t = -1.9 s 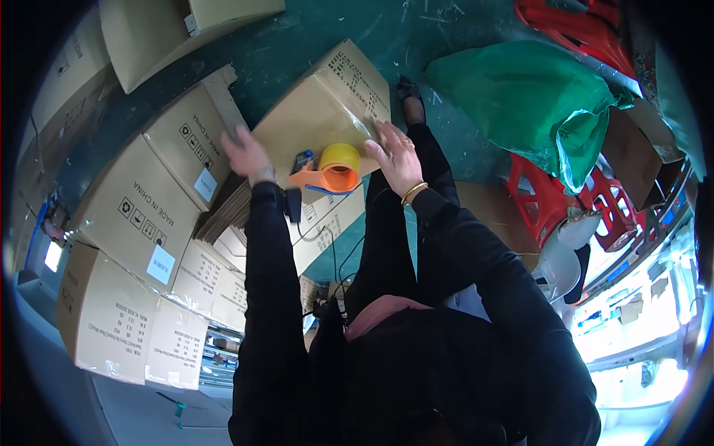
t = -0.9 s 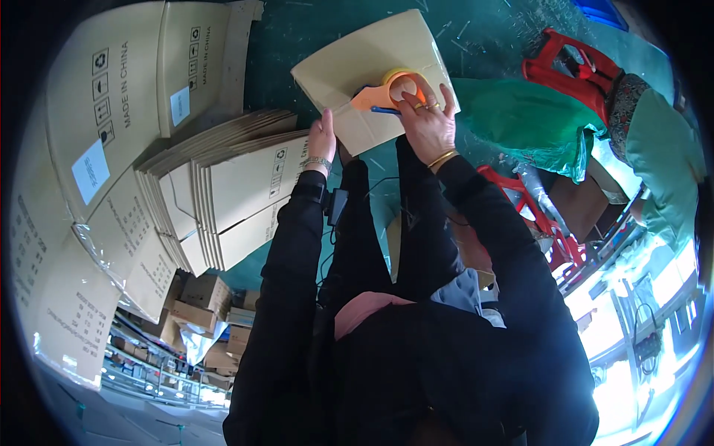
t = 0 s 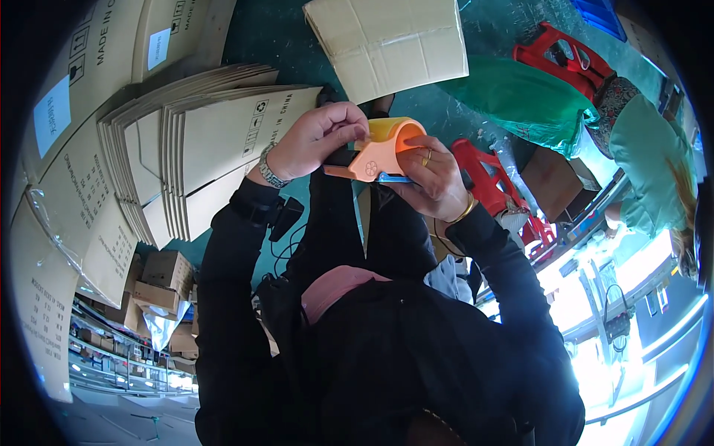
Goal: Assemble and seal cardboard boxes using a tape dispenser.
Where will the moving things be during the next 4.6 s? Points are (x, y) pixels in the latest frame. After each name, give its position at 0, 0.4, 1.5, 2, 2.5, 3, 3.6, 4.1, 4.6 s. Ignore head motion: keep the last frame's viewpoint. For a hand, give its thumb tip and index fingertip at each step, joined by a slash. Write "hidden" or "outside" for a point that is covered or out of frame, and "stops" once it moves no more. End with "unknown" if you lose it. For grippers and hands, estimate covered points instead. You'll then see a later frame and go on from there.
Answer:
taped cardboard box: (388, 42) (388, 42) (388, 42) (388, 42) (388, 42) (388, 42) (383, 38) (379, 31) (363, 34)
orange and blue tape dispenser: (382, 153) (380, 160) (316, 55) (360, 142) (356, 136) (365, 157) (405, 129) (414, 46) (414, 46)
left hand: (357, 131)/(364, 132) (325, 86)/(333, 94) (313, 8)/(299, 8) (307, 5)/(297, 5) (327, 34)/(296, 22) (349, 85)/(336, 77) (352, 89)/(325, 74) (362, 92)/(324, 82) (366, 134)/(370, 126)
right hand: (392, 185)/(399, 168) (388, 190)/(403, 179) (316, 64)/(332, 69) (360, 152)/(365, 155) (359, 141)/(363, 145) (364, 158)/(369, 162) (400, 133)/(411, 133) (412, 68)/(427, 60) outside

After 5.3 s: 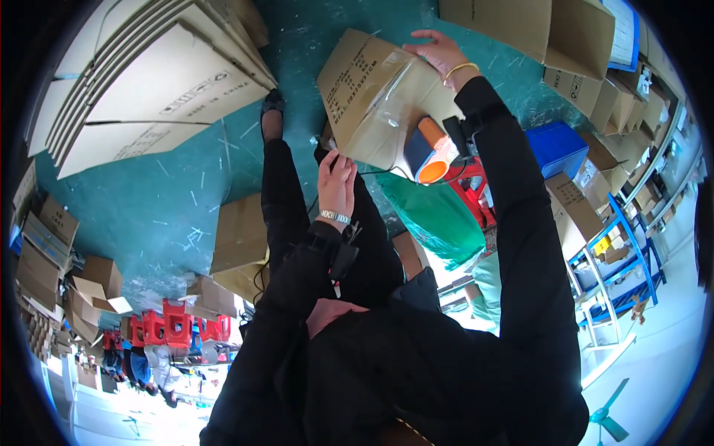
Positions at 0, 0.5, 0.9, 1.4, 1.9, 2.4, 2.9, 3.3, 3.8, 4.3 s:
taped cardboard box: (385, 100) (382, 103) (385, 102) (377, 98) (383, 103) (416, 122) (434, 134) (535, 216) (561, 28) (561, 28)
orange and blue tape dispenser: (428, 152) (428, 152) (428, 152) (428, 152) (428, 152) (428, 152) (477, 172) (494, 283) (574, 255) (481, 202)
left hand: (347, 166)/(336, 150) (348, 156)/(336, 146) (342, 144)/(338, 145) (336, 134)/(332, 135) (354, 115)/(351, 100) (332, 98)/(324, 85) (341, 73)/(348, 84) (447, 116)/(442, 121) unknown
right hand: (403, 48)/(409, 36) (407, 56)/(407, 48) (396, 59)/(398, 51) (396, 49)/(393, 32) (398, 50)/(397, 26) (422, 157)/(461, 145) (485, 175)/(473, 157) (481, 288)/(511, 253) (558, 259)/(589, 227) (474, 206)/(488, 166)

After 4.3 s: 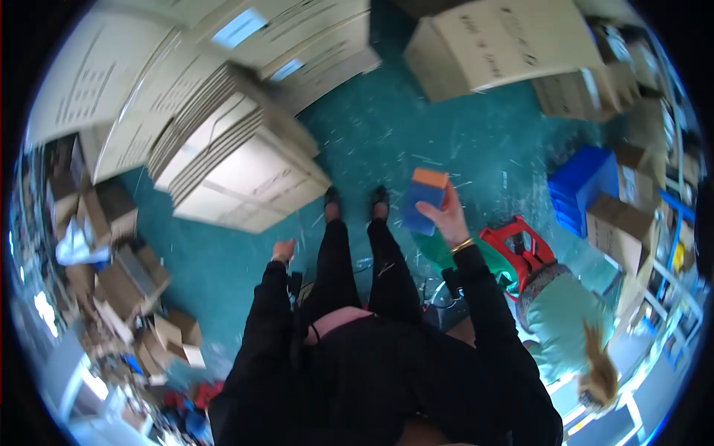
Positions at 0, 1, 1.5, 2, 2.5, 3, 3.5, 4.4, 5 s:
orange and blue tape dispenser: (424, 201) (318, 196) (349, 196) hidden hidden hidden hidden hidden hidden
foldable cardboard box: (251, 187) (246, 216) (281, 235) (276, 216) (239, 201) (217, 195) (282, 220) (402, 201) (404, 201)
left hand: (294, 233)/(291, 242) (268, 197)/(260, 187) (291, 224)/(285, 222) (264, 226)/(255, 221) (175, 263)/(169, 256) (110, 345)/(93, 326) (83, 301)/(83, 267) (246, 166)/(254, 159) (251, 149)/(258, 139)
right hand: (418, 206)/(433, 178) (319, 211)/(332, 166) (361, 205)/(370, 155) unknown

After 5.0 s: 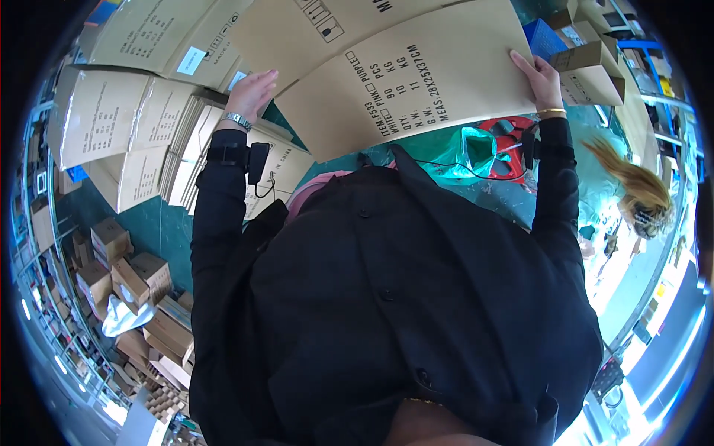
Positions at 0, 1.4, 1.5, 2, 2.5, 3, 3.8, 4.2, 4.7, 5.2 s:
foldable cardboard box: (374, 56) (367, 88) (367, 89) (373, 94) (373, 96) (370, 84) (373, 93) (374, 105) (377, 108) (379, 117)
left hand: (273, 72)/(274, 73) (393, 98)/(373, 83) (394, 99)/(374, 85) (403, 106)/(386, 97) (402, 107)/(388, 95) (320, 105)/(312, 87) (346, 108)/(341, 115) (334, 92)/(328, 100) (337, 102)/(332, 105) (356, 104)/(343, 97)
right hand: (512, 55)/(515, 61) (393, 112)/(393, 111) (395, 111)/(394, 109) (405, 119)/(403, 121) (406, 120)/(409, 118) (409, 84)/(411, 92) (399, 101)/(402, 108) (387, 132)/(381, 145) (413, 104)/(422, 101) (409, 122)/(422, 113)

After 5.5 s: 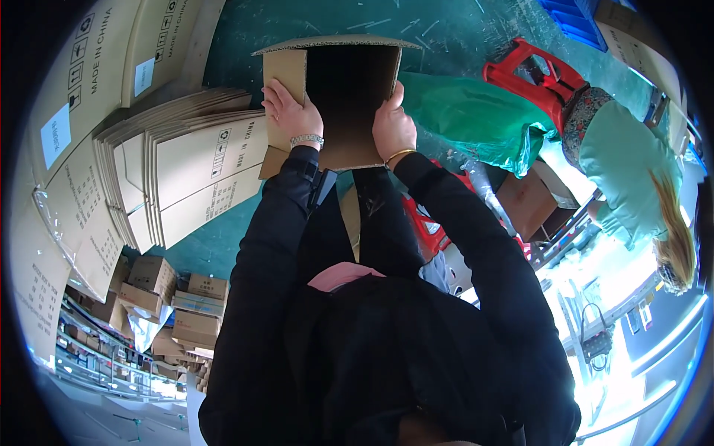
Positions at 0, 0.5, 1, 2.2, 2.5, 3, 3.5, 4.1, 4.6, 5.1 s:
foldable cardboard box: (335, 103) (339, 107) (329, 111) (330, 101) (333, 102) (332, 99) (334, 93) (332, 91) (317, 87) (322, 92)
left hand: (304, 92)/(270, 80) (355, 124)/(297, 95) (362, 163)/(319, 121) (357, 89)/(278, 93) (353, 111)/(295, 98) (294, 137)/(254, 117) (296, 84)/(249, 79) (299, 79)/(251, 76) (283, 58)/(252, 45) (286, 64)/(246, 58)
right hand: (380, 107)/(402, 84) (388, 109)/(412, 81) (346, 108)/(397, 78) (393, 69)/(391, 52) (379, 101)/(371, 86) (392, 90)/(375, 76) (397, 88)/(401, 89) (390, 88)/(394, 92) (365, 106)/(369, 113) (367, 108)/(373, 117)

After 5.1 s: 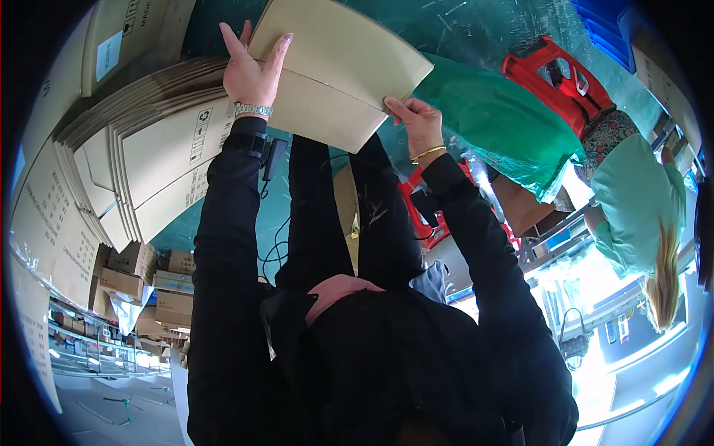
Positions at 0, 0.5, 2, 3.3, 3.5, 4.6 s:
foldable cardboard box: (335, 76) (330, 70) (334, 63) (336, 55) (331, 60) (332, 63)
left hand: (290, 36)/(236, 25) (288, 38)/(244, 24) (284, 47)/(248, 46) (246, 84)/(226, 51) unknown
right hand: (387, 99)/(394, 112) (368, 109)/(386, 74) (395, 94)/(408, 108) (348, 110)/(334, 83) (347, 107)/(332, 77) (317, 118)/(326, 86)

